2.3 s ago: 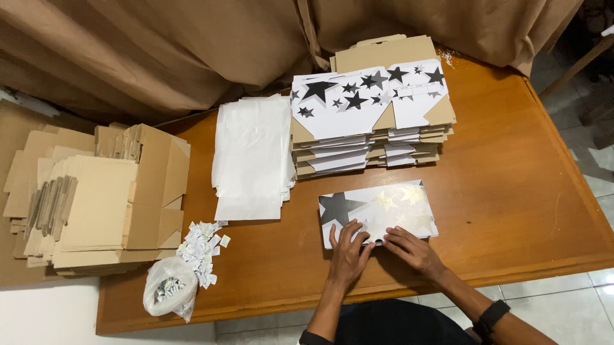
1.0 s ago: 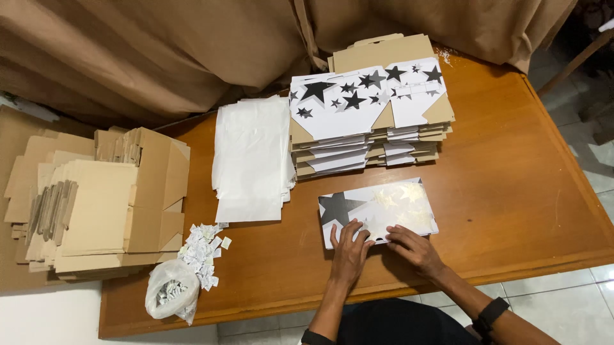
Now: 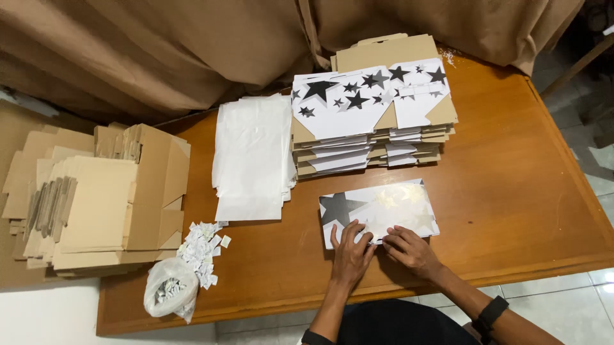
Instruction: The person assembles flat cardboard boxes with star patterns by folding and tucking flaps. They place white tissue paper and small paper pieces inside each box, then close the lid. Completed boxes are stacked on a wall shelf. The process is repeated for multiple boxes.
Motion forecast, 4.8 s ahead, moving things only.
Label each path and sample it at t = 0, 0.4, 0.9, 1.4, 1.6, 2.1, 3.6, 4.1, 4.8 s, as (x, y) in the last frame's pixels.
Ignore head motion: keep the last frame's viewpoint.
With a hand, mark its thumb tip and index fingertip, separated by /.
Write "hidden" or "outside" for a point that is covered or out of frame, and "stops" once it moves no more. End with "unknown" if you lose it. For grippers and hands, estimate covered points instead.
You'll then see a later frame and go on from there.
white shoebox with black stars: (377, 213) (377, 212) (380, 210) (377, 210) (376, 210) (374, 213) outside outside hidden
left hand: (376, 249)/(371, 238) (373, 248)/(373, 241) (378, 245)/(374, 236) (384, 242)/(384, 231) (383, 239)/(383, 233) (379, 245)/(383, 242) outside unknown
right hand: (391, 251)/(385, 242) (393, 249)/(383, 241) (395, 246)/(392, 233) (395, 241)/(394, 233) (393, 241)/(393, 234) (392, 250)/(389, 240) (376, 343)/(352, 314) unknown

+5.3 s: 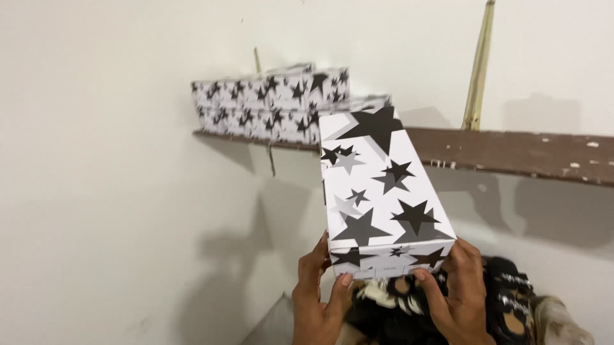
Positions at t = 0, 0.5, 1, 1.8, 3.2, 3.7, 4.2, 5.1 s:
white shoebox with black stars: (382, 194) (357, 128) (333, 57) (322, 65) (316, 72) hidden hidden hidden
left hand: (347, 272)/(326, 238) (315, 183)/(298, 150) (298, 94)/(287, 67) (297, 78)/(293, 62) (347, 227)/(356, 214) (367, 327)/(398, 318) outside unknown
right hand: (421, 269)/(444, 236) (377, 183)/(400, 151) (340, 89)/(357, 57) (322, 73)/(336, 51) (323, 163)/(343, 148) outside unknown

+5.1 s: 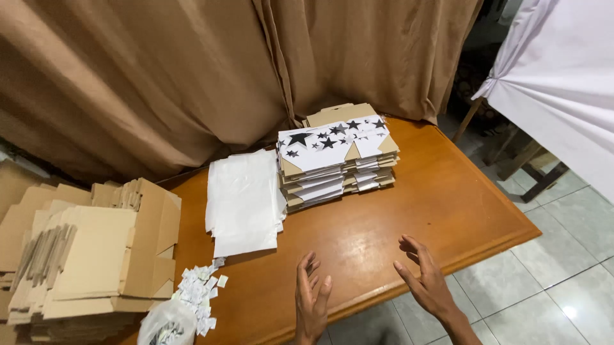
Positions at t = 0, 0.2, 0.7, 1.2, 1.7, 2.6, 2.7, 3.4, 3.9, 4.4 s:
foldable star-patterned cardboard box: (337, 141) (337, 141) (337, 141) (334, 141) (333, 144) (336, 149) (335, 149) (346, 141) (361, 149) (366, 200)
left hand: (328, 276)/(310, 253) (331, 241)/(313, 224) (330, 167)/(317, 159) (324, 165)/(324, 156) (325, 170)/(323, 159) (331, 175)/(322, 159) (331, 173)/(322, 158) (325, 168)/(325, 147) (330, 164)/(336, 141) (312, 183)/(315, 194)
right hand: (397, 262)/(403, 236) (389, 229)/(395, 207) (362, 165)/(366, 151) (340, 160)/(338, 148) (332, 161)/(341, 151) (341, 164)/(342, 166) (341, 164)/(342, 165) (345, 153)/(348, 159) (383, 185)/(415, 156) (409, 181)/(415, 166)

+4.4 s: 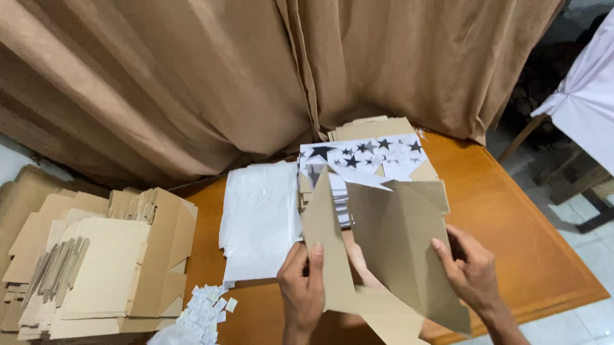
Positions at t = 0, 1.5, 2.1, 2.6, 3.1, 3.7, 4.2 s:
foldable star-patterned cardboard box: (382, 249) (381, 265) (370, 251) (380, 269) (378, 270) (379, 276) (386, 276)
left hand: (318, 246)/(322, 255) (339, 269)/(341, 273) (326, 264)/(324, 260) (335, 269)/(335, 268) (337, 262)/(338, 258) (338, 263)/(338, 257) (349, 266)/(345, 255)
right hand: (433, 242)/(441, 224) (425, 254)/(426, 234) (410, 250)/(410, 226) (408, 260)/(409, 234) (412, 267)/(412, 239) (413, 279)/(410, 247) (403, 285)/(407, 249)

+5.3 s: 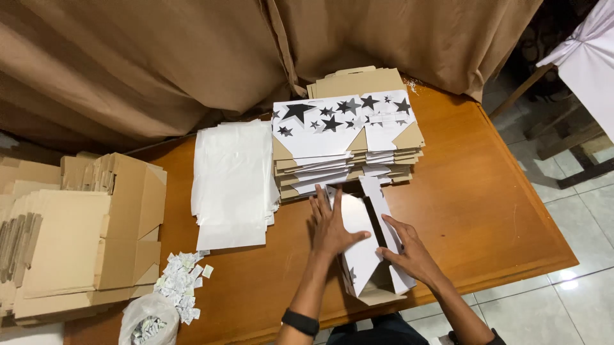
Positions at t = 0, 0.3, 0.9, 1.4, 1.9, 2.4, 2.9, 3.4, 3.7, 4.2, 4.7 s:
foldable star-patterned cardboard box: (367, 240) (367, 238) (368, 237) (365, 245) (363, 249) (357, 248) (361, 238) (354, 244) (348, 258) (341, 268) (318, 286)
left hand: (368, 238)/(339, 189) (362, 239)/(334, 179) (359, 236)/(331, 185) (358, 238)/(323, 190) (350, 236)/(322, 195) (344, 233)/(307, 197) (324, 258)/(295, 233) (305, 271)/(304, 238) (301, 291)/(297, 257) (307, 299)/(295, 271) (290, 329)/(272, 304)
right hand: (379, 251)/(384, 216) (373, 257)/(379, 221) (409, 250)/(402, 226) (389, 268)/(389, 240) (390, 278)/(392, 264) (383, 305)/(385, 246) (418, 286)/(382, 236) (395, 282)/(375, 240) (389, 287)/(366, 246) (391, 291)/(361, 257) (373, 297)/(338, 273)

